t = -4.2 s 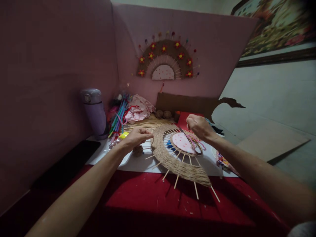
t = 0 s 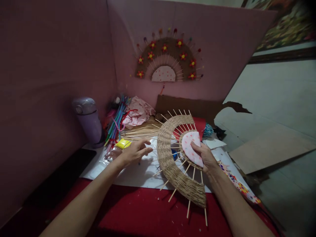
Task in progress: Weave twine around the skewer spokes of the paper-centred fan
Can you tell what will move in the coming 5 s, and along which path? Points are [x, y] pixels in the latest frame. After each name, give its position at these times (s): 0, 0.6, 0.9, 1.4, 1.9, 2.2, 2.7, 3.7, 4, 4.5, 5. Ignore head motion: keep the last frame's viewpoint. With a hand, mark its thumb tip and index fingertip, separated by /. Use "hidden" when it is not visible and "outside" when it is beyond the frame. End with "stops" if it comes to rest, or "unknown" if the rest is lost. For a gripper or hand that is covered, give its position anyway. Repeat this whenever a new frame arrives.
twine-woven skewer fan with paper centre: [179, 153] [180, 152] [178, 154] [174, 158] [174, 160] [175, 162] [177, 164] [177, 168] stops
loose strand of jute twine: [148, 152] [149, 150] [150, 150] [150, 149] [149, 148] [147, 147] [149, 147] [144, 145] [143, 145] [145, 141] [146, 144]
left hand: [151, 149]/[151, 146] [144, 146]/[146, 149] [146, 146]/[145, 148] [148, 148]/[147, 149] [148, 146]/[145, 148] [145, 144]/[145, 145] [148, 146]/[147, 147] [142, 139]/[140, 140] [143, 139]/[139, 141] [143, 140]/[142, 140] [146, 143]/[146, 142]
right hand: [189, 143]/[189, 141] [190, 142]/[191, 140] [190, 143]/[190, 140] [184, 146]/[184, 142] [184, 147]/[183, 142] [185, 147]/[183, 142] [186, 147]/[183, 141] [183, 150]/[181, 147] [183, 152]/[179, 147] [186, 149]/[180, 144] [185, 150]/[179, 146]

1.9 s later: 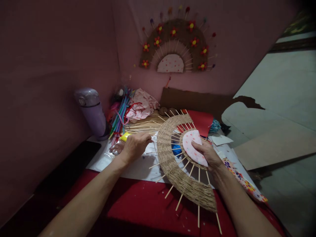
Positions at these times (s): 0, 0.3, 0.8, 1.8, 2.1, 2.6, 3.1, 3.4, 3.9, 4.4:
twine-woven skewer fan with paper centre: [181, 156] [182, 158] [184, 160] [182, 164] [181, 165] [184, 162] [182, 164] [182, 165] [182, 168] [182, 171]
loose strand of jute twine: [154, 142] [152, 141] [154, 142] [149, 139] [147, 139] [150, 135] [151, 138] [151, 138] [148, 135] [147, 137]
left hand: [153, 140]/[150, 142] [149, 138]/[150, 139] [153, 140]/[151, 142] [147, 134]/[145, 135] [147, 133]/[143, 135] [148, 134]/[147, 134] [151, 137]/[151, 137] [151, 138]/[151, 138] [147, 133]/[145, 134] [145, 132]/[143, 133]
right hand: [190, 143]/[189, 138] [191, 143]/[189, 137] [192, 143]/[189, 136] [189, 146]/[187, 142] [188, 148]/[185, 142] [192, 145]/[186, 139] [191, 146]/[185, 142] [190, 145]/[185, 143] [194, 143]/[187, 141] [192, 145]/[186, 144]

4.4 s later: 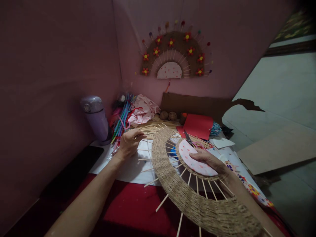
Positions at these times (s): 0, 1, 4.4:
twine-woven skewer fan with paper centre: [183, 174] [190, 165] hidden
loose strand of jute twine: [148, 141] [155, 136] [169, 109]
left hand: [146, 136]/[144, 137] [150, 144]/[153, 143] [146, 100]/[145, 102]

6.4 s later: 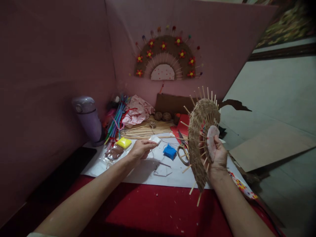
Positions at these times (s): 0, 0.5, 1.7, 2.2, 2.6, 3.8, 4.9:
twine-woven skewer fan with paper centre: [204, 140] [184, 148] [177, 155] stops
loose strand of jute twine: [158, 144] [151, 142] [154, 138] [152, 139] [154, 131] [141, 133] [155, 128]
left hand: [159, 144]/[157, 145] [153, 143]/[152, 143] [153, 141]/[154, 143] [151, 141]/[154, 142] [149, 136]/[149, 141] [137, 134]/[138, 136] [150, 123]/[149, 123]
right hand: [214, 137]/[207, 132] [196, 139]/[192, 138] [156, 139]/[155, 141] [155, 140]/[154, 141] [165, 128]/[164, 133] [195, 142]/[203, 139] [165, 130]/[166, 132]

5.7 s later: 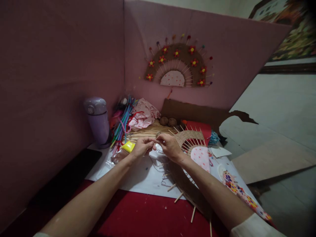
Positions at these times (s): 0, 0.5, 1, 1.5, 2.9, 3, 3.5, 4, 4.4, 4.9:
loose strand of jute twine: [156, 141] [159, 135] [156, 134] [157, 140] stops
left hand: [157, 142]/[156, 142] [150, 139]/[149, 139] [151, 137]/[151, 136] [160, 142]/[156, 148] [158, 141]/[158, 147] [158, 141]/[157, 149] [159, 143]/[157, 151] [160, 143]/[158, 150] [158, 141]/[157, 145] [157, 141]/[158, 145]
right hand: [158, 140]/[158, 141] [171, 132]/[169, 134] [165, 137]/[162, 138] [160, 141]/[159, 142] [162, 139]/[160, 140] [161, 140]/[159, 141] [161, 141]/[159, 143] [162, 142]/[160, 145] [160, 140]/[159, 141] [160, 141]/[160, 140]

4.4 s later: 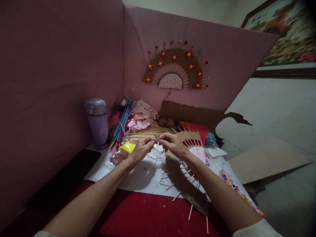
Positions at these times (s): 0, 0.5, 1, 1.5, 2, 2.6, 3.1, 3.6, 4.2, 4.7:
loose strand of jute twine: [157, 141] [157, 141] [156, 140] [157, 141] [157, 142] [157, 144] [160, 145] [159, 145] [151, 144] [162, 137]
left hand: [157, 141]/[156, 145] [156, 142]/[157, 145] [154, 141]/[154, 140] [155, 142]/[154, 144] [156, 145]/[156, 149] [154, 145]/[155, 149] [158, 144]/[159, 149] [160, 146]/[158, 153] [145, 138]/[144, 143] [159, 142]/[155, 152]
right hand: [159, 141]/[158, 141] [158, 141]/[159, 140] [159, 142]/[158, 144] [160, 143]/[159, 146] [161, 146]/[158, 149] [161, 146]/[158, 148] [163, 146]/[162, 148] [164, 148]/[160, 150] [167, 149]/[163, 152] [164, 136]/[162, 135]

